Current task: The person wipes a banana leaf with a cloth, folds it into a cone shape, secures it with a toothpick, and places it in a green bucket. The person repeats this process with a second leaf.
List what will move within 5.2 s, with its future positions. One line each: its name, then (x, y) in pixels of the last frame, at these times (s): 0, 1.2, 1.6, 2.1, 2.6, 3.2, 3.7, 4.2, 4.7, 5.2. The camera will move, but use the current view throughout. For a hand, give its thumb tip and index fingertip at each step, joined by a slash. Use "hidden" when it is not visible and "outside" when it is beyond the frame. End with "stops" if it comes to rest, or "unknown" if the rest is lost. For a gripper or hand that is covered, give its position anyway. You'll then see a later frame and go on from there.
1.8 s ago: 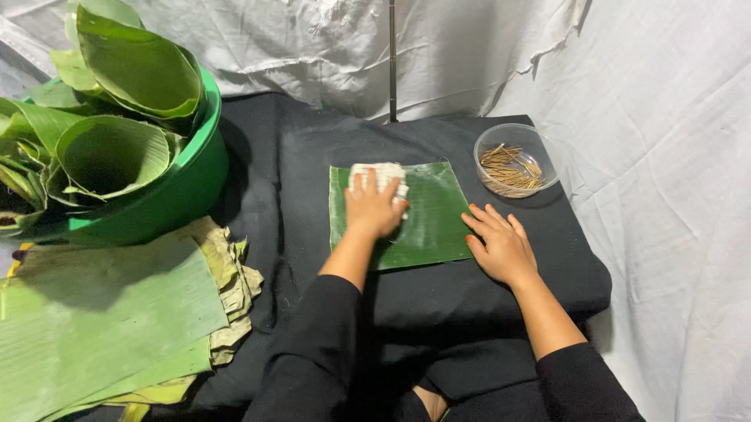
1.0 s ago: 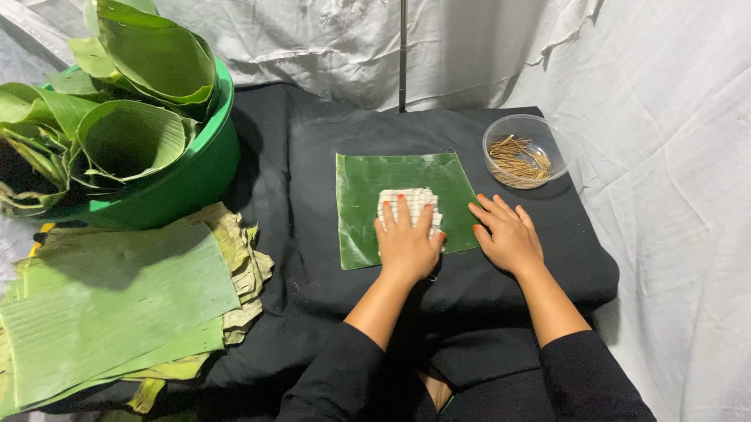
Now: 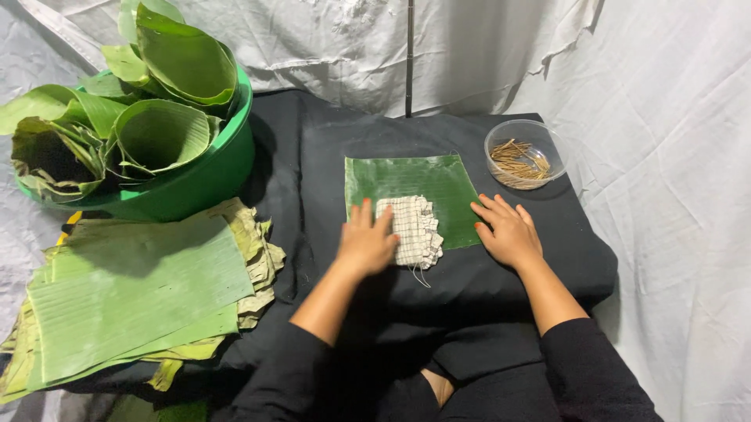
white checkered cloth: (406, 231) (452, 224) (423, 221) (436, 202) (410, 197) (443, 178) (411, 194) (432, 200) (446, 218) (409, 233)
left hand: (396, 237)/(388, 210) (362, 246)/(352, 217) unknown
right hand: (479, 225)/(473, 207) (434, 227)/(440, 203) (407, 223)/(411, 202) (417, 205)/(423, 182) (385, 203)/(393, 180) (423, 180)/(432, 160) (390, 199)/(396, 176) (407, 204)/(417, 181) (428, 225)/(432, 199) (390, 243)/(389, 214)

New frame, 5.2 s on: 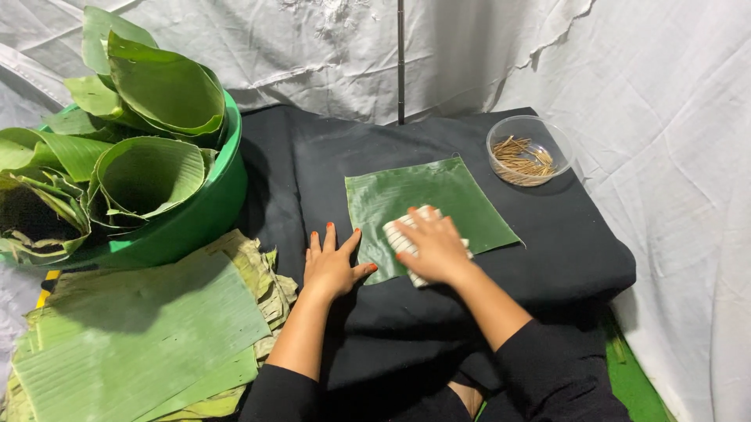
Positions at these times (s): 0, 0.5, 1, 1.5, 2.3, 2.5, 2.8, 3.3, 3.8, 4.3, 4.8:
white checkered cloth: (422, 244) (487, 231) (555, 220) (552, 219) (565, 226) stops
square green banana leaf: (422, 217) (422, 217) (422, 217) (422, 217) (425, 211) (425, 206) (426, 217) (438, 233) (409, 235) (404, 221) (420, 216)
left hand: (374, 266)/(357, 233) (374, 266)/(357, 232) (373, 264)/(357, 231) (373, 288)/(371, 244) (363, 266)/(371, 263) (361, 258)/(365, 251) (350, 253)/(357, 249) (315, 219)/(320, 210) (329, 196)/(330, 192) (351, 222)/(327, 196) (336, 211)/(324, 200)
right hand: (400, 254)/(395, 224) (469, 240)/(465, 210) (531, 224)/(532, 196) (529, 222)/(526, 200) (513, 241)/(510, 226) (516, 231)/(514, 227) (531, 229)/(529, 227) (571, 189)/(572, 180) (475, 170)/(475, 167) (483, 187)/(477, 181) (504, 201)/(503, 200)

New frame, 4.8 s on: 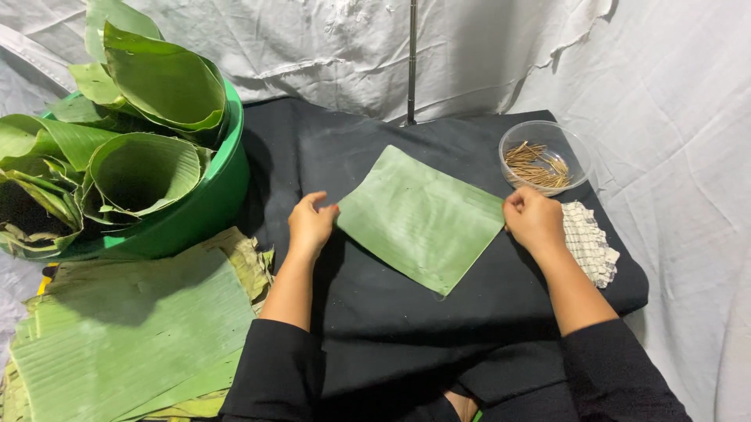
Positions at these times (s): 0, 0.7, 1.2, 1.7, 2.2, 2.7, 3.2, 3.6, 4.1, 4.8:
square green banana leaf: (422, 219) (422, 222) (428, 223) (430, 223) (441, 234) stops
left hand: (337, 210)/(327, 198) (365, 230)/(363, 203) (371, 223)/(367, 200) (370, 223)/(371, 200) (380, 221)/(403, 217) (397, 231)/(412, 222) (396, 230)/(399, 212) (389, 229)/(394, 211) (382, 252)/(374, 210) (374, 230)/(372, 230)
right hand: (509, 208)/(509, 207) (489, 272)/(488, 251) (506, 267)/(490, 245) (504, 267)/(488, 249) (488, 263)/(482, 250) (457, 210)/(459, 210) (453, 212)/(456, 213) (453, 210)/(461, 182) (454, 214)/(445, 201) (456, 213)/(452, 197)

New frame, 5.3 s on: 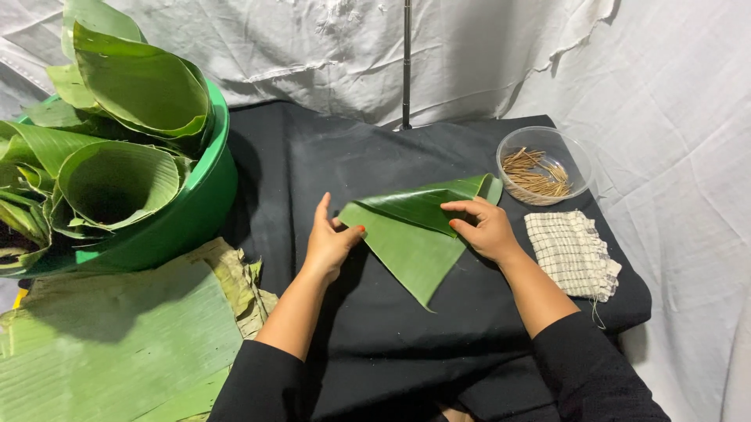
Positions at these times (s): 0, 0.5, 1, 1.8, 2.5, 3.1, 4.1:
square green banana leaf: (425, 230) (427, 233) (432, 225) (422, 214) (420, 220) stops
left hand: (364, 233)/(325, 201) (374, 281)/(385, 228) (385, 240)/(387, 230) (374, 226)/(367, 237) (381, 230)/(374, 244) (388, 230)/(396, 219) (406, 285)/(407, 243)
right hand: (453, 223)/(446, 206) (452, 222)/(446, 205) (451, 225)/(442, 208) (446, 228)/(446, 189) (451, 219)/(460, 187) (451, 215)/(457, 227) (438, 232)/(461, 243)

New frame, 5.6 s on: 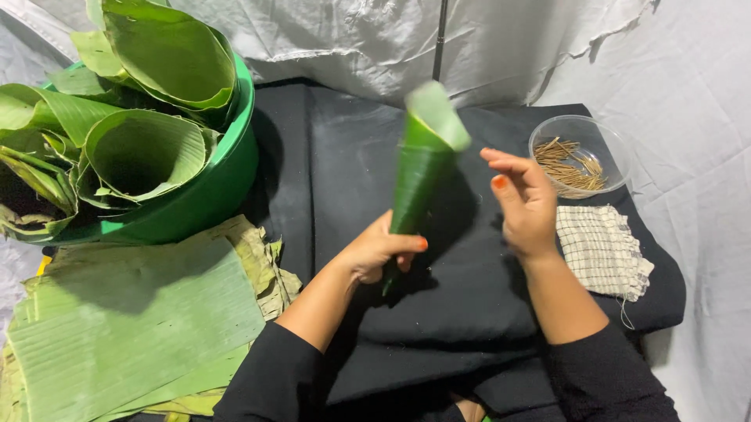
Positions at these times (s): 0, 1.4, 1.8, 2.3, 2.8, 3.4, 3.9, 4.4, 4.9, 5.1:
square green banana leaf: (419, 170) (363, 156) (393, 149) (428, 140) (489, 133) (481, 126) (477, 131) (477, 136) (473, 123) (491, 115)
thin wooden toothpick: hidden hidden hidden hidden hidden hidden hidden (541, 156) (500, 186) hidden
left hand: (427, 244)/(416, 227) (424, 229)/(410, 213) (416, 225)/(403, 196) (435, 207)/(435, 187) (502, 212)/(496, 189) (483, 194)/(482, 179) (483, 194)/(480, 180) (480, 194)/(478, 182) (465, 185)/(469, 177) (472, 187)/(480, 174)
right hand: (493, 176)/(490, 170) (429, 244)/(434, 235) (420, 266)/(418, 248) (524, 233)/(521, 224) (618, 211)/(623, 202) (561, 196)/(559, 187) (544, 178)/(546, 184) (548, 162)/(543, 154) (508, 190)/(502, 188) (491, 197)/(496, 192)

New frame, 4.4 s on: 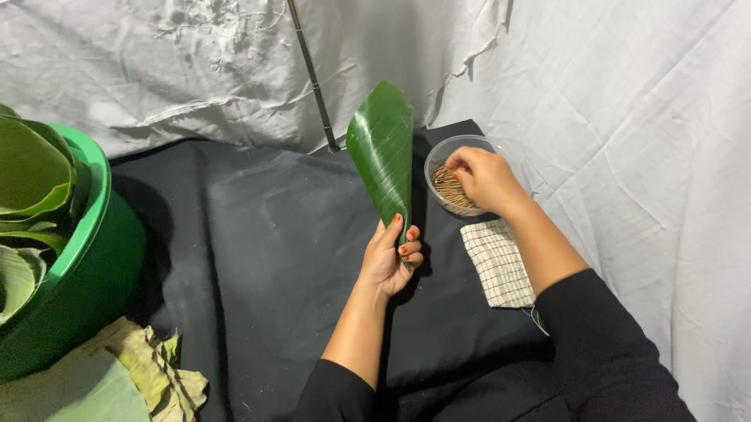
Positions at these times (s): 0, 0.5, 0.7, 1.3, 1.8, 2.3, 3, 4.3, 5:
square green banana leaf: (385, 158) (376, 147) (391, 138) (433, 155) (460, 203) (423, 257) (374, 263) (375, 206) (341, 308)
thin wooden toothpick: (451, 170) (413, 210) hidden hidden hidden hidden hidden hidden hidden
left hand: (398, 218)/(396, 205) (380, 212)/(383, 203) (387, 214)/(394, 199) (402, 227)/(411, 271) (420, 266)/(428, 312) (361, 289)/(430, 336) (362, 288)/(354, 238) (346, 288)/(338, 241) (330, 315)/(255, 232)
right hand: (458, 175)/(453, 168) (422, 212)/(415, 212) (407, 223)/(411, 216) (432, 198)/(451, 160) (487, 221)/(493, 189) (445, 263)/(460, 244) (380, 225)/(382, 230) (389, 206)/(389, 179) (334, 307)/(338, 292)

